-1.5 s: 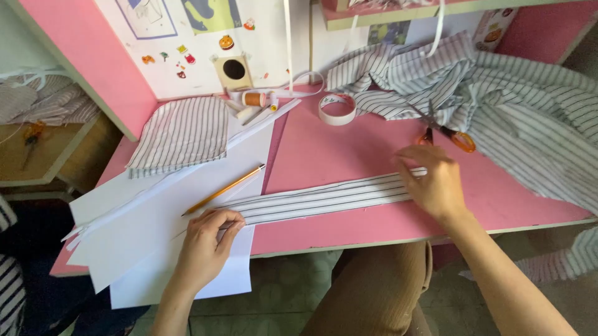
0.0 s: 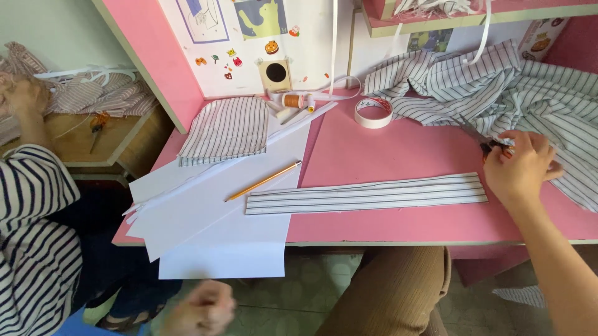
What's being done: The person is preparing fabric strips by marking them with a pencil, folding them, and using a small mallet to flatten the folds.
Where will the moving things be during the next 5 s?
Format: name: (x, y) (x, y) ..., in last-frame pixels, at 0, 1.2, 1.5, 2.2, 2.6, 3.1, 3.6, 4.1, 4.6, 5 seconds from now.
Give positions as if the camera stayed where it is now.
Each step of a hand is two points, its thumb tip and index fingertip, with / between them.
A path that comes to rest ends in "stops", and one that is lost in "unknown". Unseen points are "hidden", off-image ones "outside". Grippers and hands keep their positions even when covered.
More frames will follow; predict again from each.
striped fabric strip: (366, 196) (364, 194) (362, 197) (378, 229) (378, 233) (381, 231) (380, 214) (379, 204) stops
striped fabric strip: hidden hidden hidden (377, 198) (380, 184) (379, 193) (371, 184) stops
left hand: (217, 307)/(216, 313) (336, 207)/(338, 194) (336, 207)/(341, 182) (354, 212)/(345, 210) (335, 184)/(336, 177) (306, 209)/(350, 203) (340, 203)/(344, 187) (307, 157)/(307, 130) (202, 140)/(194, 134) (191, 135)/(187, 133)
right hand: (502, 155)/(501, 140) (398, 213)/(406, 174) (393, 248)/(389, 190) (409, 243)/(408, 208) (413, 241)/(408, 212) (412, 243)/(406, 204) (404, 212)/(398, 182) (400, 189)/(397, 164) stops

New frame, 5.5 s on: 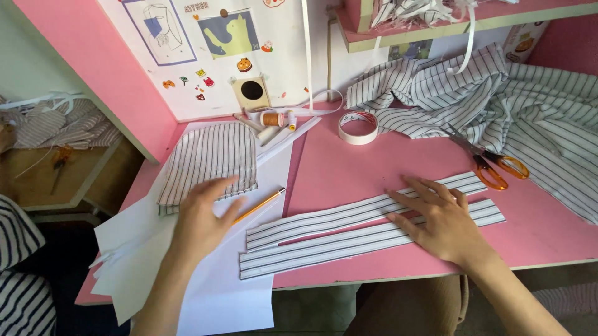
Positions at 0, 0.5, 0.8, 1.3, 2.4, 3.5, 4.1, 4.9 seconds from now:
striped fabric strip: (364, 211) (367, 208) (358, 201) (334, 211) stops
long white zipper: (271, 152) (271, 152) (271, 152) (277, 153) (373, 168) (321, 233) (317, 231) (316, 233)
left hand: (242, 200)/(238, 177) (289, 219)/(298, 208) (279, 215)/(294, 201) (271, 155)/(272, 161) (398, 166)/(392, 167) (263, 212)/(244, 195) (410, 222)/(408, 197) (392, 208)/(392, 207)
right hand: (389, 217)/(388, 197) (390, 219)/(391, 189) (395, 219)/(391, 187) (395, 218)/(388, 183) (513, 178)/(486, 183) (480, 191)/(482, 189) (488, 188)/(489, 184) (490, 192)/(489, 182)

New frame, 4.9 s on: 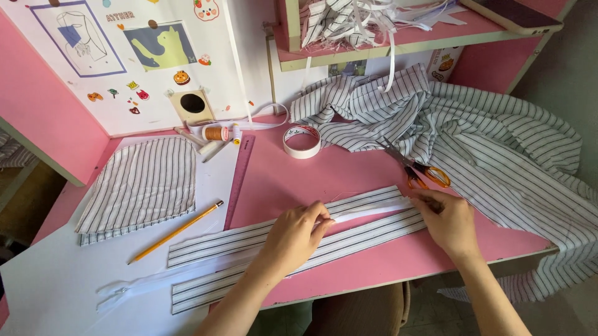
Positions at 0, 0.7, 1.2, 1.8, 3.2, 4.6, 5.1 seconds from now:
long white zipper: (254, 254) (249, 251) (280, 239) (275, 236) (275, 249) (286, 247) (287, 247)
left hand: (328, 224)/(328, 222) (325, 232)/(326, 217) (332, 245)/(328, 223) (316, 225)/(314, 229) (248, 261)/(241, 249) (133, 291)/(148, 286) (118, 305)/(121, 287)
right hand: (416, 201)/(415, 193) (434, 198)/(432, 189) (432, 197)/(430, 191) (427, 201)/(425, 189) (374, 239)/(372, 216) (366, 236)/(356, 213) (366, 236)/(356, 214)

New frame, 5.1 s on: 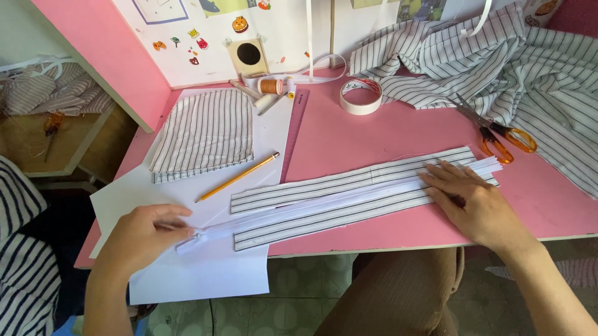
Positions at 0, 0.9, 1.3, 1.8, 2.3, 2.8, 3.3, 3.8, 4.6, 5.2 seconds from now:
striped fabric strip: (353, 179) (353, 179) (353, 179) (353, 179) (353, 179) (353, 179) (353, 179) (353, 179) (353, 179) (339, 191)
long white zipper: (341, 201) (331, 202) (312, 207) (313, 207) (322, 205) (322, 205) (334, 206) stops
left hand: (192, 233)/(192, 219) (265, 228)/(252, 218) (242, 235)/(234, 233) (243, 240)/(246, 211) (230, 224)/(235, 221) (221, 225)/(217, 223) (183, 205)/(186, 202) (285, 215)/(283, 205) (295, 210)/(293, 190) (436, 176)/(417, 162)
right hand: (431, 194)/(421, 172) (429, 183)/(426, 172) (430, 181)/(428, 176) (431, 185)/(416, 159) (439, 188)/(424, 165) (441, 186)/(433, 163) (481, 207)/(487, 170) (480, 208)/(490, 164) (481, 205)/(492, 164) (478, 201)/(487, 165)

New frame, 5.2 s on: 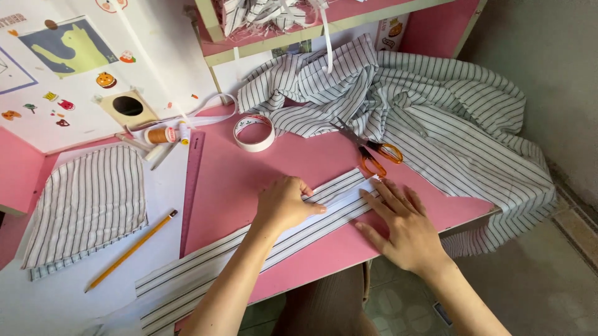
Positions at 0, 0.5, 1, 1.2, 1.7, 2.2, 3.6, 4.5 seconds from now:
striped fabric strip: (245, 237) (248, 236) (249, 223) stops
long white zipper: (235, 255) (235, 255) (246, 253) (249, 251) (250, 251) (249, 251) (246, 253) (241, 252)
left hand: (323, 209)/(309, 195) (325, 199)/(300, 196) (346, 206)/(333, 194) (346, 199)/(337, 200) (339, 192)/(335, 194) (340, 194)/(337, 196) (340, 200)/(337, 201) (335, 200)/(344, 196)
right hand: (356, 228)/(359, 192) (358, 226)/(364, 189) (359, 224)/(364, 187) (360, 223)/(367, 183) (359, 222)/(369, 184) (360, 220)/(367, 185) (364, 214)/(360, 187) (363, 215)/(361, 185)

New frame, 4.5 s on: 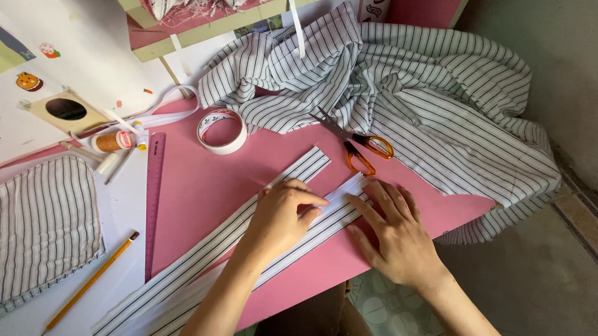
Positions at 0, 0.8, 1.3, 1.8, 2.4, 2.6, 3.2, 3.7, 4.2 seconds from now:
long white zipper: (217, 274) (239, 258) (227, 263) (229, 271) (213, 281) (213, 281) (218, 277) (213, 282) (215, 282)
left hand: (319, 210)/(328, 205) (264, 256)/(260, 240) (244, 253)/(243, 260) (224, 285)/(224, 273) (148, 329)/(151, 327) outside outside (123, 326)/(114, 297) (309, 226)/(300, 204)

